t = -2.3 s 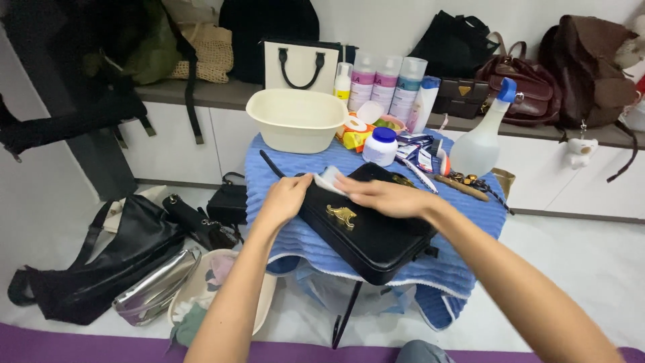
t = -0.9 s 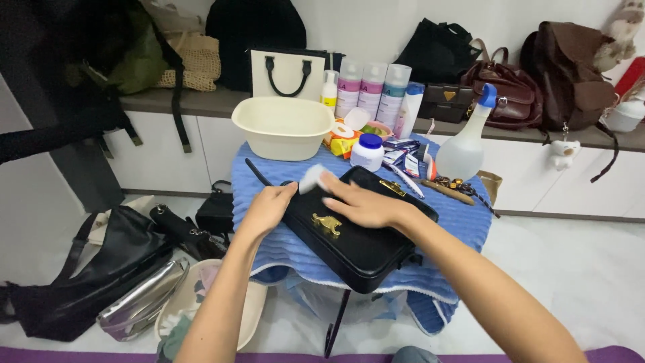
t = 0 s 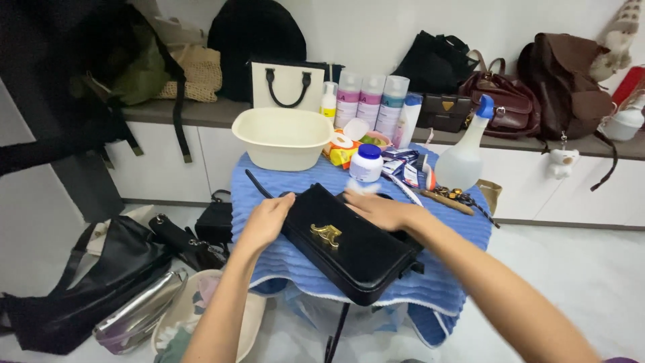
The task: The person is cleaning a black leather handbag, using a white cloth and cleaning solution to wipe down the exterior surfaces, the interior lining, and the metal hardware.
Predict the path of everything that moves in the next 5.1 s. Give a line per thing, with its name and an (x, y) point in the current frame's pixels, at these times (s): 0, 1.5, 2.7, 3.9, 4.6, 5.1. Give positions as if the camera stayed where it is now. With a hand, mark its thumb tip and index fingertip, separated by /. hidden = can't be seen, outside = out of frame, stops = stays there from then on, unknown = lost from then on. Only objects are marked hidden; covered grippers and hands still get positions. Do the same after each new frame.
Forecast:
black leather handbag with gold clasp: (351, 242) (350, 250) (361, 160) (339, 236) (335, 235) (332, 236)
white wiping cloth: (361, 189) (349, 211) (481, 152) (364, 221) (388, 230) (366, 226)
left hand: (293, 194)/(293, 202) (294, 197)/(293, 208) (321, 195)/(321, 144) (323, 220)/(327, 201) (312, 221)/(328, 201) (310, 213)/(325, 191)
right hand: (346, 205)/(340, 195) (365, 219)/(345, 207) (462, 150)/(458, 144) (362, 221)/(367, 204) (386, 231)/(388, 207) (355, 235)/(366, 208)

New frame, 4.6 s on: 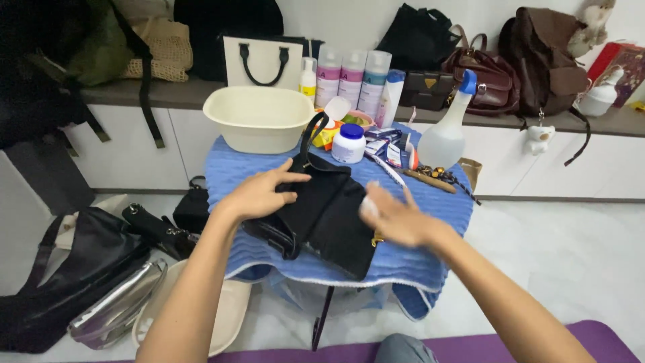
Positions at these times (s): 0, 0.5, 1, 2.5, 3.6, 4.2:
white wiping cloth: (368, 208) (346, 205) (308, 240) (313, 182) (268, 211) (326, 170)
left hand: (289, 201)/(307, 180) (286, 192)/(302, 170) (278, 188)/(298, 162) (279, 182)/(280, 160) (258, 198)/(250, 148) (261, 200)/(262, 158)
right hand: (365, 209)/(368, 185) (335, 215)/(346, 187) (303, 279)/(298, 215) (320, 186)/(315, 176) (270, 250)/(267, 207) (312, 189)/(329, 165)

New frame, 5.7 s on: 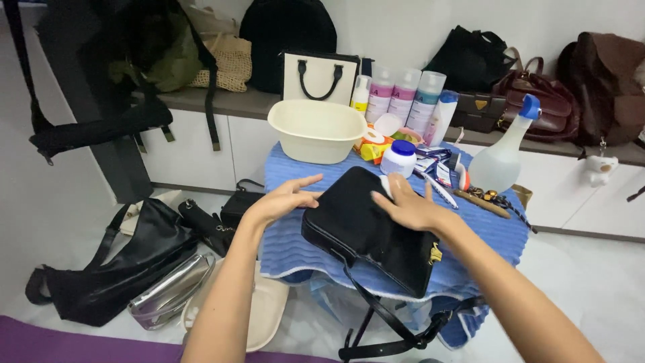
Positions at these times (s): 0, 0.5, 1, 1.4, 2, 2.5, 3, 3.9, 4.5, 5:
black leather handbag with gold clasp: (368, 230) (359, 227) (366, 222) (363, 231) (370, 226) (366, 214) (366, 227) (369, 235) (381, 218) (371, 229)
white wiping cloth: (388, 186) (368, 206) (360, 246) (365, 199) (414, 192) (352, 242) (375, 251) (333, 190) (321, 237) (387, 158)
left hand: (317, 204)/(322, 175) (317, 204)/(320, 175) (311, 205)/(320, 171) (314, 204)/(323, 173) (313, 202)/(322, 174) (315, 203)/(324, 179) (313, 202)/(323, 182) (309, 200)/(319, 181) (330, 232)/(341, 203) (305, 195)/(302, 171)
right hand: (374, 192)/(390, 177) (370, 234)/(366, 198) (380, 281)/(354, 245) (376, 207)/(360, 194) (422, 184)/(426, 165) (369, 256)/(348, 239) (387, 253)/(371, 248) (332, 217)/(331, 186) (337, 234)/(329, 237) (396, 169)/(390, 155)

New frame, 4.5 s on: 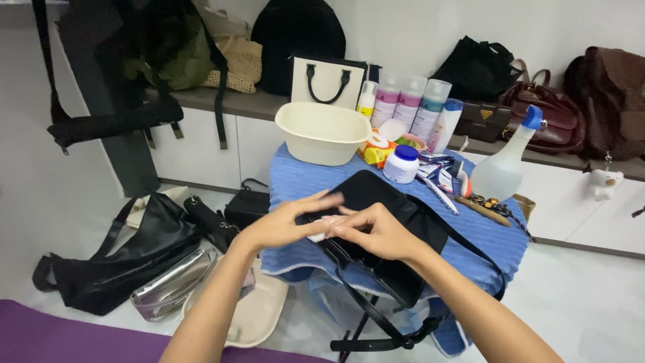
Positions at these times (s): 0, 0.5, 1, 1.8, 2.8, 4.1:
black leather handbag with gold clasp: (381, 217) (370, 227) (371, 231) (367, 237) (363, 225) (365, 226)
white wiping cloth: (321, 233) (390, 158) (330, 159) (330, 188) (333, 228) (394, 150)
left hand: (329, 228)/(342, 200) (307, 191)/(305, 168) (335, 156)/(326, 136) (327, 190)/(337, 180) (344, 257)/(330, 216) (352, 179)/(346, 160)
right hand: (336, 230)/(329, 233) (398, 170)/(392, 155) (378, 168)/(387, 161) (376, 178)/(381, 186) (376, 177)/(383, 187) (398, 145)/(401, 136)

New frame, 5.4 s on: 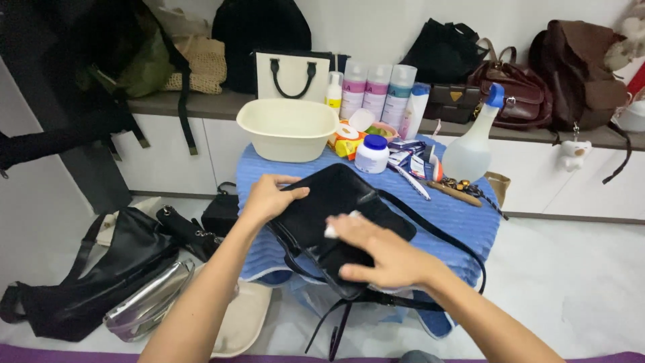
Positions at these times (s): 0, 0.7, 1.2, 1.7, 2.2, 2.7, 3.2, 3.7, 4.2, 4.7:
white wiping cloth: (338, 227) (369, 202) (361, 221) (362, 269) (401, 240) (358, 264) (360, 242) (356, 239) (294, 227) (446, 175)
right hand: (340, 271)/(332, 227) (360, 231)/(368, 199) (354, 263)/(356, 223) (374, 333)/(348, 283) (402, 251)/(399, 245) (362, 309)/(348, 278) (365, 249)/(353, 239) (354, 257)/(338, 212) (311, 245)/(291, 230) (455, 183)/(449, 167)

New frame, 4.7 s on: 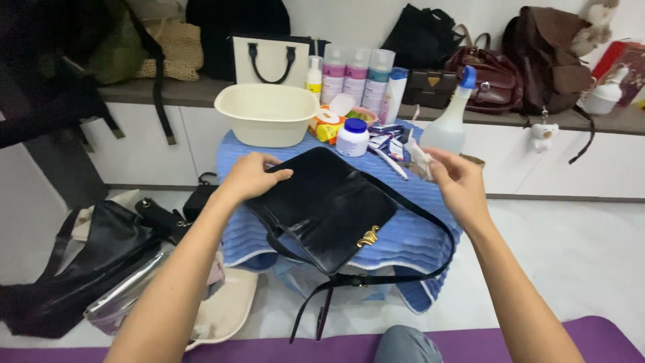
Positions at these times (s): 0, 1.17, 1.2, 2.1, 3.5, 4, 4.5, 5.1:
white wiping cloth: (419, 158) (360, 171) (360, 171) (429, 239) (410, 263) (418, 276) (395, 322) hidden
left hand: (290, 172)/(280, 165) (353, 166)/(343, 161) (353, 166)/(343, 160) (357, 172)/(345, 160) (418, 271)/(415, 272) (414, 274)/(407, 269) (382, 323)/(383, 318) (351, 327)/(354, 316)
right hand: (428, 165)/(422, 150) (368, 178)/(359, 171) (368, 178)/(360, 171) (444, 244)/(438, 238) (395, 310)/(394, 296) (438, 256)/(408, 258) (429, 238)/(418, 239) (359, 303)/(339, 286)

